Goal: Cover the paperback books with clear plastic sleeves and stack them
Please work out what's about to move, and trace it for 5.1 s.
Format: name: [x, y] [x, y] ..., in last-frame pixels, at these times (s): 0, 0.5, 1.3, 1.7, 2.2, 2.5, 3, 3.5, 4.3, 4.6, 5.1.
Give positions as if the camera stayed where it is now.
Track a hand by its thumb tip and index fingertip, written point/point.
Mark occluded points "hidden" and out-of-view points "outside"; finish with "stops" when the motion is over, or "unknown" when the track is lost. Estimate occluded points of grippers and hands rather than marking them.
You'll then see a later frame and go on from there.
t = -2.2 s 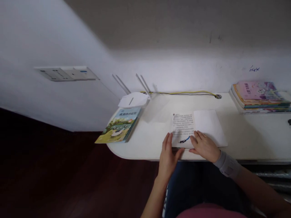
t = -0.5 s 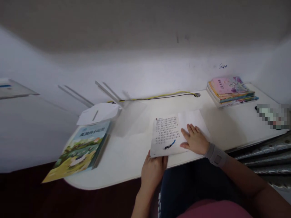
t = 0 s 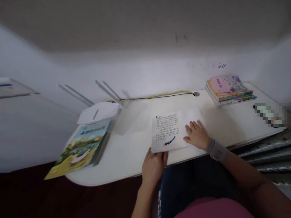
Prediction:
green paperback book: [176, 130] [181, 130] [183, 132] [182, 133] [194, 127] [196, 129] [197, 128] [199, 128] [195, 130] [194, 130] [191, 131]
clear plastic book sleeve: [181, 130] [181, 130] [178, 134] [180, 135] [186, 130] [169, 137] [173, 138] [173, 137] [170, 137] [168, 137] [167, 136]
left hand: [166, 152]/[165, 152] [166, 153]/[166, 148] [147, 149]/[147, 149] [155, 147]/[155, 150] [178, 128]/[178, 131] [144, 156]/[144, 158] [184, 142]/[183, 133] [195, 143]/[188, 129] [169, 142]/[165, 134] [166, 142]/[161, 134] [171, 145]/[163, 135]
right hand: [184, 139]/[186, 126] [190, 139]/[192, 126] [192, 139]/[194, 127] [181, 158]/[179, 139] [211, 122]/[201, 115] [209, 134]/[207, 123] [211, 135]/[208, 124] [215, 125]/[213, 118] [175, 135]/[169, 128] [170, 137]/[165, 130] [175, 118]/[175, 107]

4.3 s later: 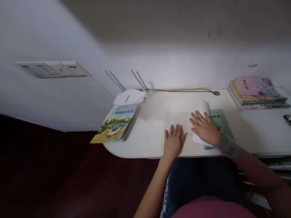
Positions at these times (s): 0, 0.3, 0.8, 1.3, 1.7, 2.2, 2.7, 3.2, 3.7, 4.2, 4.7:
green paperback book: [214, 128] [211, 128] [207, 128] [210, 129] [209, 130] [210, 130] [208, 130] [208, 131] [207, 131] [205, 131] [205, 131]
left hand: [185, 135]/[182, 126] [183, 134]/[179, 126] [187, 137]/[181, 127] [187, 137]/[179, 126] [186, 137]/[180, 125] [186, 136]/[178, 125] [186, 137]/[178, 126] [185, 137]/[179, 126] [182, 138]/[176, 125] [182, 139]/[176, 126] [180, 139]/[173, 126]
right hand: [193, 128]/[188, 121] [187, 129]/[183, 122] [194, 113]/[195, 102] [193, 117]/[194, 111] [192, 119]/[192, 113] [191, 119]/[192, 115] [190, 118]/[190, 113] [191, 116]/[191, 109] [194, 136]/[195, 120] [192, 128]/[193, 115] [193, 133]/[190, 119]

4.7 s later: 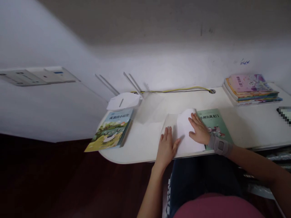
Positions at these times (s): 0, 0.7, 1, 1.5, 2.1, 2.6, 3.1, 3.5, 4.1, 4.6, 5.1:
green paperback book: [203, 130] [202, 131] [201, 131] [203, 132] [206, 121] [205, 120] [203, 118] stops
clear plastic book sleeve: [181, 132] [181, 133] [181, 134] [182, 135] [205, 117] [205, 119] [204, 117] [204, 119] stops
left hand: [178, 140]/[171, 127] [176, 140]/[169, 127] [176, 140]/[170, 127] [161, 142]/[159, 143] [192, 135]/[191, 127] [194, 118]/[186, 111] [189, 104]/[185, 106] [207, 115]/[200, 107] [202, 116]/[198, 108] [190, 116]/[185, 109] [191, 111]/[188, 109]
right hand: [191, 133]/[187, 119] [189, 128]/[189, 117] [184, 132]/[187, 121] [182, 160]/[188, 138] [216, 129]/[212, 128] [221, 113]/[222, 110] [218, 106]/[216, 106] [216, 104]/[213, 100] [202, 118]/[201, 109] [210, 114]/[210, 108] [212, 111]/[211, 106]

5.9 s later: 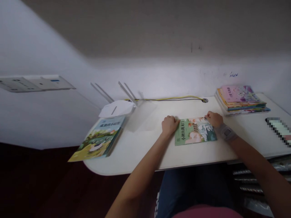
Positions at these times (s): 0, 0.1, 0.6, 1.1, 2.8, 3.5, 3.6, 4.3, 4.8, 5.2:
green paperback book: [195, 131] [196, 131] [194, 131] [196, 131] hidden [241, 94] stops
clear plastic book sleeve: [195, 131] [196, 131] [194, 131] [196, 131] hidden [241, 94] stops
clear plastic book sleeve: hidden hidden hidden hidden hidden [143, 115] [143, 115] [145, 113] [184, 108] [188, 133]
left hand: [179, 120]/[176, 122] [178, 120]/[176, 119] [186, 122]/[188, 120] [190, 121]/[187, 120] unknown
right hand: [207, 116]/[208, 117] [208, 115]/[209, 116] [191, 130]/[189, 120] [203, 127]/[203, 118] [206, 121]/[204, 120] [208, 122]/[205, 120] [208, 122]/[205, 120] [206, 124]/[205, 119] [213, 131]/[213, 119] [209, 149]/[203, 141]

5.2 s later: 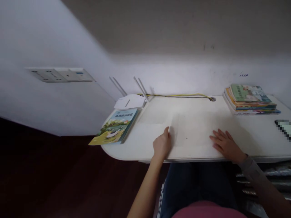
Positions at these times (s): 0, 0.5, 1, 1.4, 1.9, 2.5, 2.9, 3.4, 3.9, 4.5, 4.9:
light blue paperback book: [115, 127] [114, 127] [113, 128] [115, 110] [198, 127] [175, 128] [178, 129] [179, 128] [186, 126] [185, 129] [186, 131]
left hand: [168, 134]/[167, 129] [136, 123]/[128, 115] [129, 127]/[123, 129] [103, 112]/[105, 113] [188, 122]/[188, 123] [165, 125]/[167, 125] [169, 132]/[164, 127] [169, 133]/[166, 129] [200, 135]/[207, 124] [206, 140]/[210, 134] [209, 142]/[213, 134]
right hand: [215, 144]/[209, 137] [215, 141]/[214, 130] [213, 143]/[211, 133] [213, 142]/[211, 134] [214, 141]/[211, 134] [212, 141]/[210, 134] [208, 141]/[205, 132] [189, 153]/[188, 139] [207, 143]/[207, 132] [213, 143]/[213, 133] [212, 145]/[213, 131]

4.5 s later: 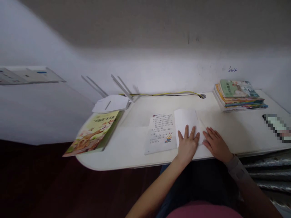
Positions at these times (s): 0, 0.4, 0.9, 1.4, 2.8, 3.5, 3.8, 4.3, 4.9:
light blue paperback book: [175, 130] [176, 132] [177, 134] [177, 134] [182, 131] [184, 129] [185, 129] stops
left hand: [196, 140]/[200, 134] [199, 142]/[203, 133] [200, 143]/[203, 136] [201, 143]/[204, 136] [159, 138]/[156, 128] [165, 133]/[161, 125] [187, 139]/[182, 128] [167, 136]/[161, 127] [171, 138]/[165, 127]
right hand: [204, 143]/[203, 132] [203, 145]/[203, 131] [203, 145]/[204, 131] [202, 146]/[202, 133] [180, 149]/[180, 134] unknown

